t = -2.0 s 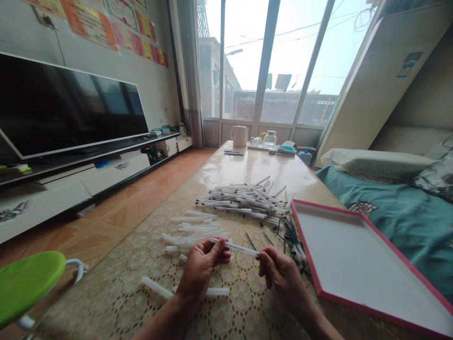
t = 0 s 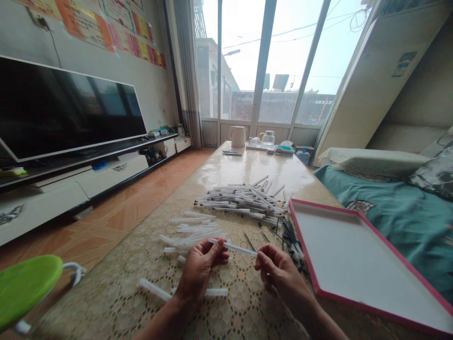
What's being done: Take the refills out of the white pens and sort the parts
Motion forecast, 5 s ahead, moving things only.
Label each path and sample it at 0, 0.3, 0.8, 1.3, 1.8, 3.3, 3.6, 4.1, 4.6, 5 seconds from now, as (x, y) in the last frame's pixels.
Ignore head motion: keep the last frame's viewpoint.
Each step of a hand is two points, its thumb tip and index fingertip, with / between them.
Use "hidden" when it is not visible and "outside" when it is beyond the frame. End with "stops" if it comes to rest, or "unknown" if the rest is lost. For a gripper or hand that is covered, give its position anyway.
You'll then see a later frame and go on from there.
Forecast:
white pen barrel: (234, 247) (218, 236) (200, 239) hidden hidden hidden hidden hidden hidden hidden
white pen barrel: hidden hidden hidden (240, 210) (253, 217) (235, 262) (235, 260) (235, 264) (243, 253) (241, 256)
left hand: (224, 242)/(225, 243) (212, 234)/(210, 233) (201, 232)/(186, 221) (207, 234)/(199, 225) (209, 235)/(206, 229) (233, 247)/(231, 258) (232, 245)/(231, 257) (234, 250)/(232, 261) (216, 234)/(212, 228) (241, 260)/(242, 257)
right hand: (258, 253)/(260, 262) (272, 243)/(275, 252) (294, 236)/(295, 233) (251, 216)/(246, 213) (265, 216)/(264, 214) (240, 269)/(241, 285) (245, 270)/(244, 280) (242, 271)/(244, 286) (250, 261)/(249, 266) (248, 265)/(247, 275)

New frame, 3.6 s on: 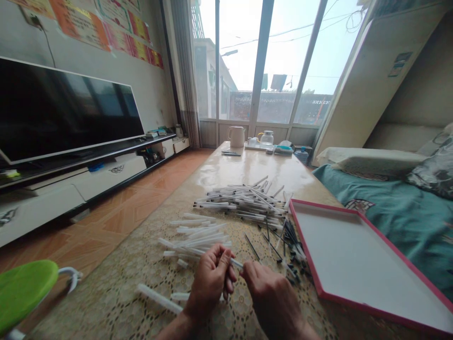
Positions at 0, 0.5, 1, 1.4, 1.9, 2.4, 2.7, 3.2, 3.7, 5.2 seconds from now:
white pen barrel: (237, 263) (237, 268) (245, 255) (243, 258) (235, 249) stops
left hand: (234, 248)/(233, 260) (236, 253)/(234, 264) (217, 237)/(213, 230) (244, 263)/(244, 259) (224, 245)/(226, 244) stops
right hand: (247, 274)/(246, 284) (244, 274)/(246, 290) (252, 264)/(251, 269) (250, 268)/(249, 278) (260, 255)/(257, 272) (257, 259)/(254, 266) (260, 258)/(256, 270) (258, 260)/(256, 266) (259, 258)/(256, 269) (258, 256)/(262, 267)

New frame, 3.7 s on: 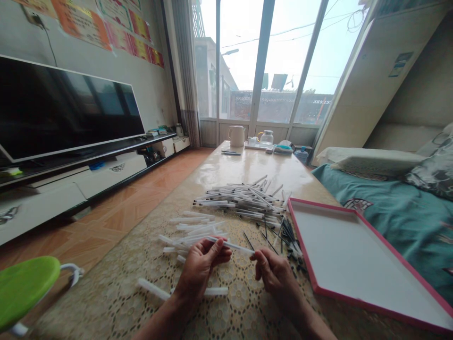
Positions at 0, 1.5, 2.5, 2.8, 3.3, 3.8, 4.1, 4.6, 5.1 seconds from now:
white pen barrel: (231, 246) (231, 245) (199, 239) hidden hidden hidden hidden hidden hidden
white pen barrel: hidden hidden hidden hidden (249, 214) (251, 218) (271, 233) (232, 261) (231, 260)
left hand: (224, 241)/(226, 242) (223, 240)/(223, 241) (197, 232)/(186, 223) (204, 233)/(197, 226) (206, 234)/(202, 228) (215, 237)/(213, 234) (227, 243)/(227, 246) (233, 250)/(231, 258) (216, 237)/(215, 248)
right hand: (256, 255)/(253, 265) (254, 252)/(258, 263) (277, 240)/(275, 243) (259, 223)/(254, 222) (258, 220)/(255, 221) (262, 228)/(262, 227) (265, 240)/(265, 240) (236, 263)/(233, 288) (240, 268)/(242, 281)

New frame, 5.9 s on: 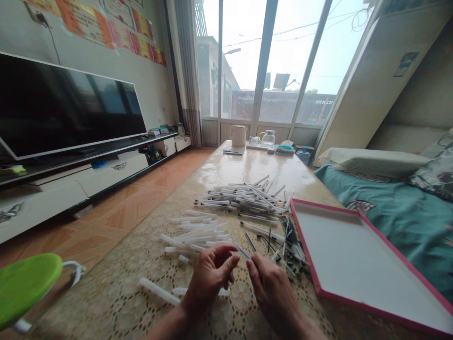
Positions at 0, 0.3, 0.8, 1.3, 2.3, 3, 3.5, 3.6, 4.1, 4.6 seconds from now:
white pen barrel: (243, 252) (236, 251) (232, 245) (233, 245) (232, 245) (232, 245) (231, 245) (229, 244) (196, 239) hidden
left hand: (238, 255)/(238, 252) (233, 249)/(236, 250) (225, 240)/(225, 240) (225, 240)/(226, 242) (225, 240)/(226, 241) (226, 241)/(227, 242) (225, 239)/(225, 243) (223, 238)/(223, 242) (193, 229)/(193, 232) (194, 230)/(183, 220)
right hand: (250, 263)/(250, 276) (252, 259)/(246, 271) (255, 254)/(253, 271) (255, 256)/(254, 264) (255, 255)/(252, 263) (257, 253)/(252, 267) (252, 256)/(255, 260) (253, 254)/(255, 263) (292, 239)/(293, 245) (282, 235)/(283, 241)

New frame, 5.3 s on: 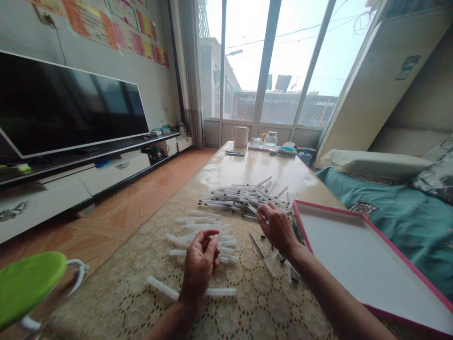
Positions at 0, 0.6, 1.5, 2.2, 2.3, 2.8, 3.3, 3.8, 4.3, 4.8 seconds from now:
white pen barrel: (257, 212) (251, 248) (244, 261) (258, 272) (259, 274) (245, 261) (245, 258) (243, 270) (245, 263) (262, 244)
left hand: (220, 236)/(219, 234) (236, 245)/(233, 248) (242, 249)/(240, 259) (248, 267)/(245, 275) (250, 270)/(245, 276) (237, 254)/(230, 265) (237, 254)/(228, 269) (236, 267)/(228, 276) (238, 257)/(227, 274) (230, 258)/(226, 265)
right hand: (260, 216)/(259, 219) (274, 240)/(272, 241) (248, 271)/(253, 283) (262, 274)/(268, 300) (264, 274)/(271, 305) (250, 264)/(260, 278) (251, 266)/(258, 270) (249, 276)/(254, 288) (251, 270)/(258, 278) (268, 250)/(265, 249)

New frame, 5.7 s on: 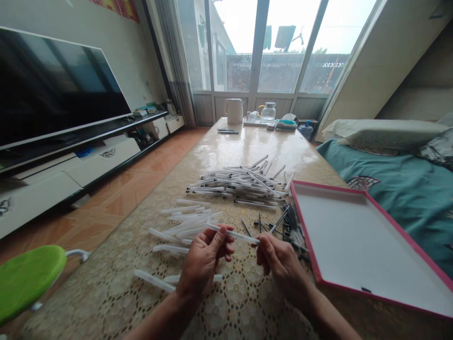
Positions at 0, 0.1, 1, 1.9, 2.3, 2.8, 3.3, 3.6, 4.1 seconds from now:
white pen barrel: (234, 234) (232, 233) (233, 234) (233, 233) (233, 233) (233, 233) (233, 233) (233, 233) (218, 224)
small black pen tip: (258, 243) (256, 242) (257, 241) (257, 239) (259, 238) (256, 241) (239, 240) stops
left hand: (229, 231)/(233, 233) (225, 227)/(230, 228) (227, 229)/(230, 231) (227, 228)/(231, 230) (227, 228)/(231, 230) (227, 229)/(231, 230) (227, 228)/(230, 230) (227, 229)/(230, 231) (217, 223)/(216, 221)
right hand: (258, 244)/(253, 256) (262, 237)/(260, 256) (259, 241)/(260, 256) (258, 244)/(257, 244) (258, 242)/(257, 245) (260, 240)/(260, 255) (260, 241)/(258, 246) (259, 242)/(255, 247) (300, 221)/(304, 226)

